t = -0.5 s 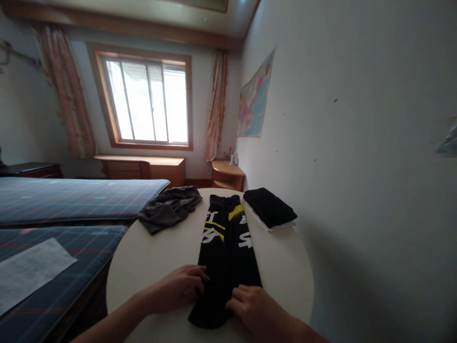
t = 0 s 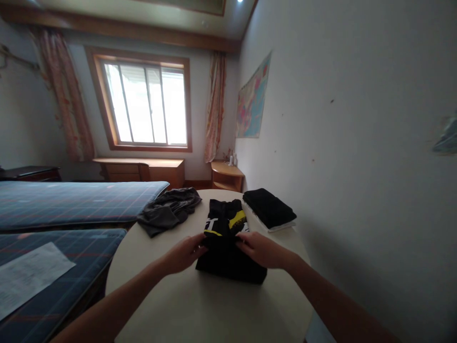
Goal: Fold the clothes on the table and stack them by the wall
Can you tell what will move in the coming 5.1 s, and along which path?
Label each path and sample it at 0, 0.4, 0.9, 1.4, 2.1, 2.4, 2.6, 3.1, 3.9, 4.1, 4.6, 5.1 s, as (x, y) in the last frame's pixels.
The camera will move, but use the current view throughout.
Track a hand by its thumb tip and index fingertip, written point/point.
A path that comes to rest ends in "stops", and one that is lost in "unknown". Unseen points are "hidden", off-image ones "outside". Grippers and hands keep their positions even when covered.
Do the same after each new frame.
black T-shirt with yellow and white print: (228, 242) (227, 238) (226, 234) (225, 266) (225, 269) (225, 264) (225, 259) (226, 249) (225, 255) (225, 255) (225, 256) (225, 251)
left hand: (204, 249)/(205, 250) (208, 231)/(208, 226) (211, 266)/(213, 261) (211, 312)/(208, 312) (208, 274)/(215, 259) (205, 272)/(215, 259) (205, 265)/(215, 255) (213, 203)/(217, 201) (215, 227)/(211, 218) (211, 224)/(207, 217) (207, 221)/(208, 216) (212, 213)/(211, 211)
right hand: (238, 245)/(236, 249) (233, 224)/(230, 220) (236, 269)/(231, 262) (241, 335)/(236, 328) (241, 268)/(240, 262) (244, 272)/(242, 265) (248, 266)/(241, 261) (243, 207)/(238, 206) (227, 222)/(228, 216) (229, 220)/(232, 215) (234, 219)/(236, 216) (241, 214)/(238, 209)

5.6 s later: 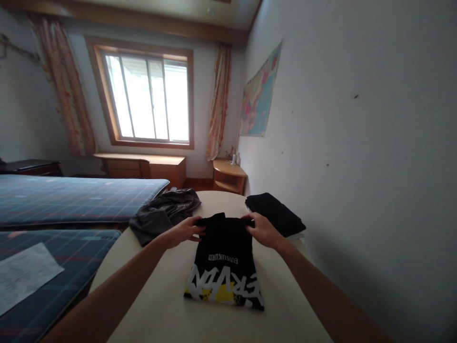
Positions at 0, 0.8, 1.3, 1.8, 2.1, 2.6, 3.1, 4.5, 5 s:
black T-shirt with yellow and white print: (224, 260) (223, 279) (225, 276) (223, 273) (222, 274) (220, 277) (221, 279) (271, 213) (276, 210)
left hand: (208, 228)/(205, 225) (194, 298)/(197, 284) (197, 255)/(202, 244) (194, 250)/(201, 247) (193, 245)/(201, 244) (213, 268)/(214, 248) (201, 254)/(209, 245) (208, 259)/(212, 248) (200, 248)/(204, 237)
right hand: (248, 226)/(241, 220) (252, 306)/(246, 296) (199, 324)/(198, 273) (212, 281)/(208, 277) (195, 302)/(195, 295) (210, 284)/(218, 255) (217, 254)/(218, 240) (267, 197)/(273, 190) (249, 210)/(251, 204)

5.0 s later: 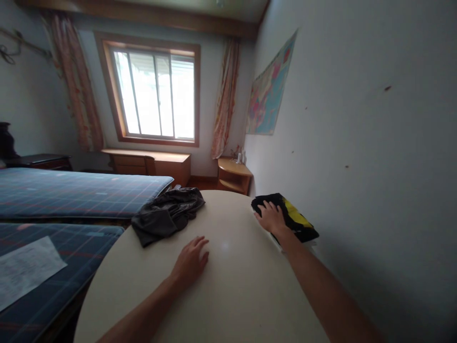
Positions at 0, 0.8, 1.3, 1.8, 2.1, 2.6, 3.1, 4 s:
dark gray T-shirt with black lettering: (167, 213) (181, 222) (194, 237) (193, 240) (207, 262) (212, 292) (216, 293) (223, 304)
left hand: (204, 252)/(208, 241) (206, 250)/(211, 249) (192, 236)/(199, 231) (198, 269)/(210, 243) (193, 282)/(215, 277) (188, 240)/(186, 237) (180, 245)/(184, 240) (187, 229)/(187, 226)
right hand: (256, 213)/(259, 207) (227, 267)/(224, 240) (220, 271)/(216, 261) (233, 253)/(225, 233) (232, 252)/(228, 246) outside (252, 248)/(250, 239) (268, 246)/(271, 247)

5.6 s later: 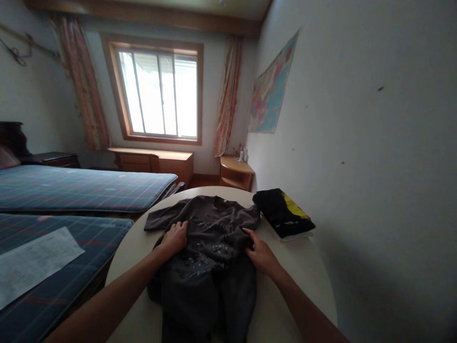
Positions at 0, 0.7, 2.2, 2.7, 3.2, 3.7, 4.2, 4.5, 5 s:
dark gray T-shirt with black lettering: (209, 255) (207, 252) (214, 238) (213, 238) (211, 242) (212, 259) (212, 264) (209, 266) (209, 267)
left hand: (181, 236)/(186, 226) (164, 235)/(159, 230) unknown
right hand: (247, 247)/(242, 230) (257, 266)/(268, 274) (285, 243)/(280, 237) (254, 260)/(249, 256) (249, 268)/(245, 265) outside (237, 294)/(229, 258) (239, 314)/(230, 269) outside/(217, 316)

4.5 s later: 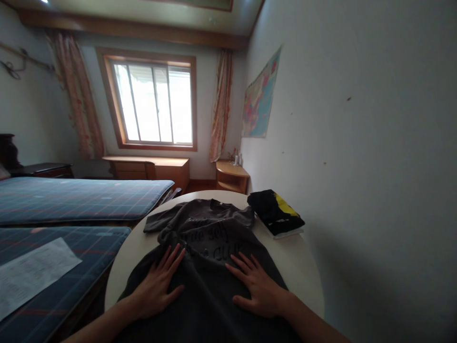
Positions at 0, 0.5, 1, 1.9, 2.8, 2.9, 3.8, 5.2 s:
dark gray T-shirt with black lettering: (207, 264) (207, 266) (203, 265) (199, 262) (197, 262) (198, 262) (201, 263) (206, 255)
left hand: (181, 284)/(184, 251) (186, 265)/(182, 261) unknown
right hand: (235, 305)/(226, 266) (232, 340)/(215, 310) (225, 335)/(210, 297) (219, 219)/(221, 213) (239, 195)/(238, 194) (246, 187)/(247, 186) (223, 219)/(228, 211) (224, 221)/(230, 214)

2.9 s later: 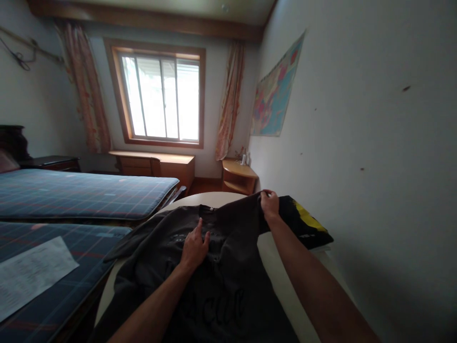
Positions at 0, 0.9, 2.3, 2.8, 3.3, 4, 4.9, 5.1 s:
dark gray T-shirt with black lettering: (206, 284) (208, 281) (214, 271) (217, 269) (216, 276) stops
left hand: (207, 233)/(201, 219) (188, 218)/(181, 211) (214, 233)/(212, 224) (215, 231)/(214, 223) (210, 249)/(204, 233) (214, 239)/(210, 228) unknown
right hand: (262, 193)/(263, 191) (234, 228)/(239, 219) (235, 231)/(241, 221) (238, 228)/(241, 220) (232, 245)/(237, 230) (245, 233)/(246, 224) (264, 233)/(264, 230) (263, 234)/(261, 227)

